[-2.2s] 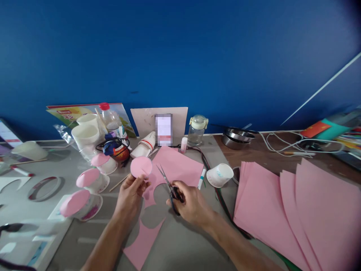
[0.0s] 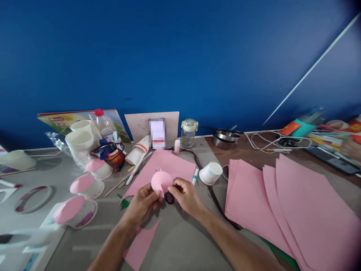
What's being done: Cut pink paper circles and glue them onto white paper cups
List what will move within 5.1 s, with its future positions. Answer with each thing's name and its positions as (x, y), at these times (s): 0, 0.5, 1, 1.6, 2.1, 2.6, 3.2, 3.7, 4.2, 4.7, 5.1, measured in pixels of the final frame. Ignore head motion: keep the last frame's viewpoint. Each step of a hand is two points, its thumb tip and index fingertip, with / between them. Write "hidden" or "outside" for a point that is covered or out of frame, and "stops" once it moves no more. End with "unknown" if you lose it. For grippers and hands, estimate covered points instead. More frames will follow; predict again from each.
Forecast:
pink paper circle: (162, 181) (163, 182) (160, 181) (157, 180) (146, 174) (146, 173) (147, 174) (162, 185) (152, 184) (144, 183) (151, 185)
white and pink glue stick: (177, 147) (177, 147) (177, 147) (177, 147) (177, 146) (176, 145) (165, 174) (168, 177) (171, 172) (178, 166) (181, 168)
left hand: (163, 190)/(161, 193) (164, 188)/(161, 192) (162, 187)/(161, 189) (157, 185)/(158, 189) (148, 180)/(150, 183) (148, 180)/(149, 182) (150, 180)/(148, 184) (159, 186)/(157, 198) (155, 188)/(161, 181) (145, 184)/(150, 183) (155, 186)/(155, 187)
right hand: (169, 187)/(176, 194) (168, 188)/(173, 196) (168, 188)/(170, 194) (175, 174)/(174, 170) (178, 150)/(181, 146) (175, 149)/(176, 148) (169, 179)/(169, 174) (170, 181)/(168, 180) (173, 175)/(171, 175) (179, 169)/(177, 172) (182, 168)/(182, 174)

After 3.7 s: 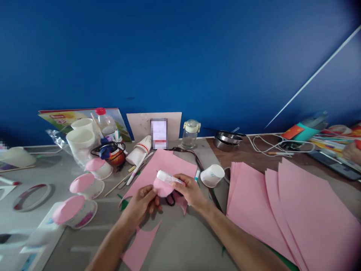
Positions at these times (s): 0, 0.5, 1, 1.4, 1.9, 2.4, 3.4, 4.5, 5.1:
black-handled scissors: (170, 199) (170, 199) (170, 199) (170, 199) (172, 190) (180, 175) (177, 174) stops
pink paper circle: (163, 187) (154, 185) (145, 184) (152, 186) (161, 189) (155, 184) (165, 196) stops
white and pink glue stick: (170, 179) (173, 173) (180, 168) (183, 170) (184, 170) (190, 165) (181, 177) (175, 200) (174, 200)
left hand: (161, 188)/(158, 200) (156, 190)/(163, 182) (146, 185)/(151, 184) (156, 188)/(156, 188) (159, 192)/(161, 187) (154, 186)/(153, 184) (154, 197)/(160, 198) (159, 201)/(160, 193) (158, 202)/(160, 194)
right hand: (172, 183)/(170, 182) (174, 176)/(173, 176) (181, 170)/(178, 173) (184, 169)/(183, 175) (184, 169)/(182, 173) (194, 164)/(192, 169) (181, 180)/(182, 175) (174, 207)/(170, 198) (175, 206)/(169, 197)

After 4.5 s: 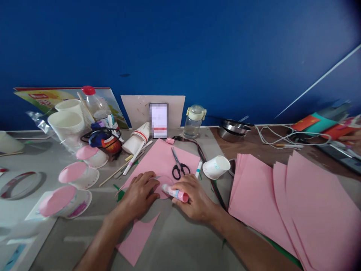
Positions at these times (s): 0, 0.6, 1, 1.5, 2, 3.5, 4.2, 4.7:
right hand: (173, 200)/(170, 191) (175, 198)/(169, 190) (177, 202)/(171, 195) (180, 200)/(173, 194) (180, 201)/(173, 195) (177, 200)/(171, 195) (173, 204)/(167, 200) (174, 202)/(168, 197)

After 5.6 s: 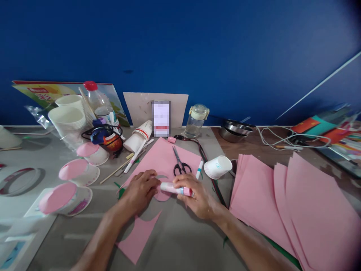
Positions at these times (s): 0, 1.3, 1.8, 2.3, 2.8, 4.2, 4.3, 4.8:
pink paper circle: (162, 190) (162, 189) (162, 189) (162, 189) (161, 189) (164, 178) stops
white and pink glue stick: (177, 190) (193, 169) (197, 164) (193, 147) (186, 137) stops
left hand: (154, 187)/(160, 184) (154, 185)/(160, 184) (155, 184)/(160, 181) (154, 184)/(158, 182) (152, 183)/(154, 185) (161, 183)/(159, 178) (160, 181)/(156, 180) (160, 179)/(155, 181)
right hand: (178, 196)/(173, 191) (194, 171)/(194, 165) (202, 169)/(195, 165) (188, 151)/(190, 148) (185, 140)/(186, 138) (175, 182)/(179, 189) stops

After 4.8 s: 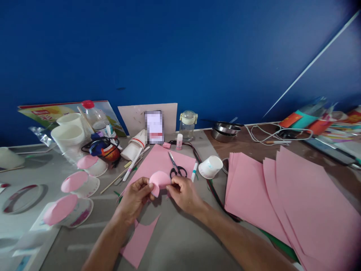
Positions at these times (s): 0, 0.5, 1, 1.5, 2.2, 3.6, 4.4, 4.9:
pink paper circle: (160, 181) (160, 181) (158, 181) (156, 181) (160, 179) (166, 172) stops
white paper cup with pink top: (69, 210) (69, 210) (69, 210) (69, 210) (69, 210) (69, 210) (92, 198) hidden
pink paper scrap: (139, 241) (145, 228) (149, 227) stops
left hand: (156, 183)/(151, 186) (156, 179)/(151, 186) (153, 178)/(149, 184) (153, 179)/(148, 185) (155, 179)/(150, 186) (147, 176)/(145, 175) (95, 198)/(89, 184) unknown
right hand: (169, 185)/(175, 192) (166, 188)/(175, 194) (158, 193)/(161, 188) (160, 191)/(162, 189) (157, 195)/(159, 189) (174, 175)/(177, 182) (177, 173)/(179, 181) (178, 174)/(181, 182)

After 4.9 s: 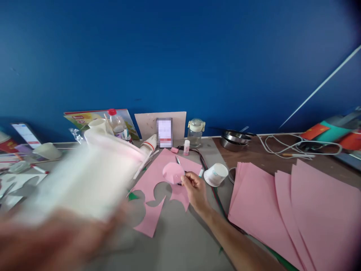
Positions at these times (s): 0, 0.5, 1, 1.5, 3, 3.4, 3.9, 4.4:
pink paper circle: (173, 172) (181, 169) (169, 174) (170, 176) (168, 178) stops
right hand: (182, 175)/(184, 183) (188, 171)/(189, 179) (179, 176)/(180, 182) (180, 176)/(179, 181) (167, 185)/(170, 185) (169, 185)/(171, 183) (168, 185)/(170, 185) (170, 182)/(173, 187)

